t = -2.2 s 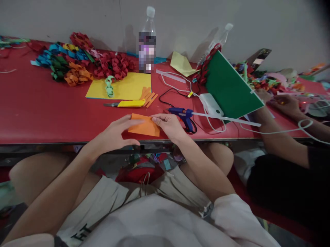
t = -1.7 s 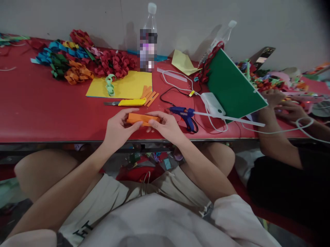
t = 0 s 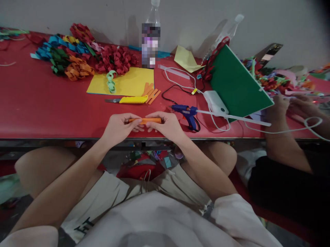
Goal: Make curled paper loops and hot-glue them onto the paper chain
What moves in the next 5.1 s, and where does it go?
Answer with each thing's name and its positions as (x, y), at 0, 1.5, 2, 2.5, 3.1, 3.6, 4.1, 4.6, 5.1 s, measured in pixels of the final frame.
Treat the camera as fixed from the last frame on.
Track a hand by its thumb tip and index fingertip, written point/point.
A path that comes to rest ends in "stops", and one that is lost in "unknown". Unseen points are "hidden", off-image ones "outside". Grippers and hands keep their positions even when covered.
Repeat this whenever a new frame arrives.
left hand: (144, 120)/(143, 121) (136, 116)/(137, 118) (140, 118)/(140, 122) (142, 120)/(142, 122) (137, 117)/(137, 118) (141, 123)/(141, 117) (139, 119)/(143, 116) (140, 120)/(141, 118) (143, 122)/(143, 122)

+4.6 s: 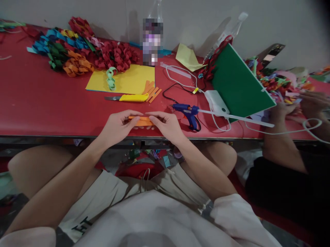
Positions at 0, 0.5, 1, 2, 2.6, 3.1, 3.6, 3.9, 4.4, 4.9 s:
left hand: (141, 118)/(141, 117) (143, 120)/(143, 120) (142, 122)/(142, 123) (143, 122)/(142, 118) (146, 119)/(143, 116) (142, 118)/(141, 116) (145, 124)/(143, 123) (142, 120)/(144, 118) (143, 122)/(143, 120) (146, 123)/(145, 122)
right hand: (149, 117)/(145, 116) (147, 119)/(144, 119) (145, 122)/(146, 124) (148, 126)/(145, 118) (149, 122)/(146, 116) (150, 121)/(145, 117) (146, 124)/(143, 121) (150, 120)/(144, 118) (151, 124)/(146, 123) (147, 123)/(145, 121)

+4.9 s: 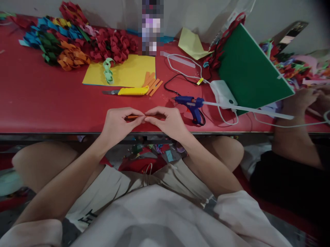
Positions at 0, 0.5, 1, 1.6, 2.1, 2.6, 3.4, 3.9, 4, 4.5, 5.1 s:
orange paper strip: (144, 117) (144, 115) (141, 113) (142, 114) (141, 109) stops
blue hot glue gun: (193, 106) (193, 106) (193, 106) (193, 106) (193, 106) (184, 105) (162, 114) (163, 112) (164, 111) (169, 104) (171, 106)
left hand: (145, 118)/(145, 117) (138, 115)/(137, 113) (133, 115)/(135, 113) (134, 116)/(139, 114) (131, 115)/(136, 114) (133, 122)/(139, 120) (132, 123)/(137, 122) (132, 123)/(138, 122) (132, 122)/(138, 122) (132, 122)/(136, 120) (131, 122)/(135, 121)
right hand: (147, 118)/(145, 116) (159, 113)/(150, 115) (153, 111)/(151, 109) (155, 120)/(149, 111) (190, 119)/(194, 118) (178, 113)/(181, 117) (159, 122)/(159, 123) (160, 120)/(169, 126) (161, 118)/(171, 125) (166, 113)/(176, 120) (168, 115)/(174, 121)

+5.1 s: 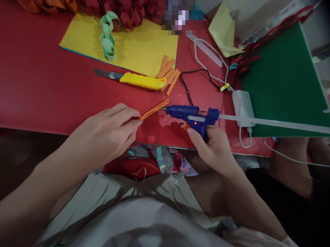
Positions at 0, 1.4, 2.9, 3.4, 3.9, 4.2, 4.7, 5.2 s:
orange paper strip: (151, 112) (151, 120) (151, 120) (150, 122) (155, 115) (157, 126) (157, 121) (151, 114)
blue hot glue gun: (195, 118) (215, 120) stops
left hand: (136, 131)/(140, 127) (129, 123)/(141, 121) (136, 115)/(136, 114) (139, 118)/(135, 117) (142, 115)/(143, 114) (155, 124)/(154, 123) (143, 109)/(147, 112) (130, 94)/(124, 95)
right hand: (189, 129)/(193, 139) (173, 131)/(163, 124) unknown

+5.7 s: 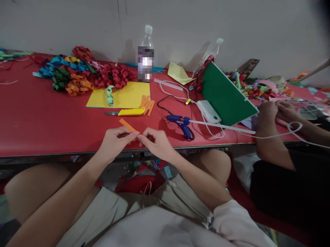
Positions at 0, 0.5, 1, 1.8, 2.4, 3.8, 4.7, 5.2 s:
orange paper strip: (130, 128) (157, 115) (155, 121) (145, 120) (134, 124) (139, 129) (148, 120) (139, 125)
yellow utility knife: (127, 112) (132, 111) (89, 112) (77, 113) stops
green and red paper chain: (109, 95) (109, 95) (109, 95) (117, 99) (122, 115) (126, 113) (120, 121) (120, 121)
left hand: (139, 133)/(136, 137) (131, 115)/(132, 109) (93, 114)/(96, 108) (118, 111)/(120, 101) (127, 122)/(127, 109) (138, 127)/(141, 126) (122, 132)/(123, 119) (120, 129)/(123, 117)
right hand: (138, 136)/(141, 142) (158, 120)/(157, 129) (157, 125)/(157, 133) (151, 126)/(147, 127) (143, 128)/(142, 131) (141, 135)/(143, 135) (153, 127)/(155, 131) (148, 129)/(150, 135)

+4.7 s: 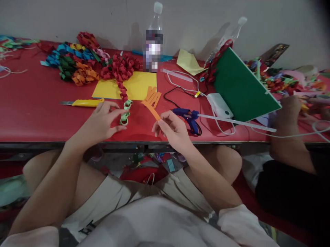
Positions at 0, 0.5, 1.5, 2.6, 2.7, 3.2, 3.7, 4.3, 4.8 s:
orange paper strip: (153, 112) (144, 118) (142, 121) (148, 113) (147, 114) (145, 112) (135, 104) (146, 116) (147, 118)
blue hot glue gun: (189, 117) (189, 117) (189, 117) (189, 117) (189, 117) (189, 117) (188, 116) (184, 131) (179, 130)
green and red paper chain: (125, 113) (125, 112) (130, 112) (148, 117) (146, 118) (144, 118) (138, 113) (144, 121) (144, 122)
left hand: (127, 124)/(128, 111) (125, 121)/(128, 108) (133, 121)/(133, 108) (147, 116)/(146, 107) (146, 115)/(145, 110) (144, 113)/(143, 107) (134, 103)/(131, 97) (145, 117)/(145, 108) (146, 121)/(146, 110)
right hand: (159, 119)/(161, 124) (153, 121)/(155, 129) (155, 123)/(151, 123) (156, 118)/(150, 116) (155, 119)/(149, 116) (157, 123)/(156, 125) (183, 125)/(188, 119) (174, 139)/(176, 139) (171, 137)/(175, 139)

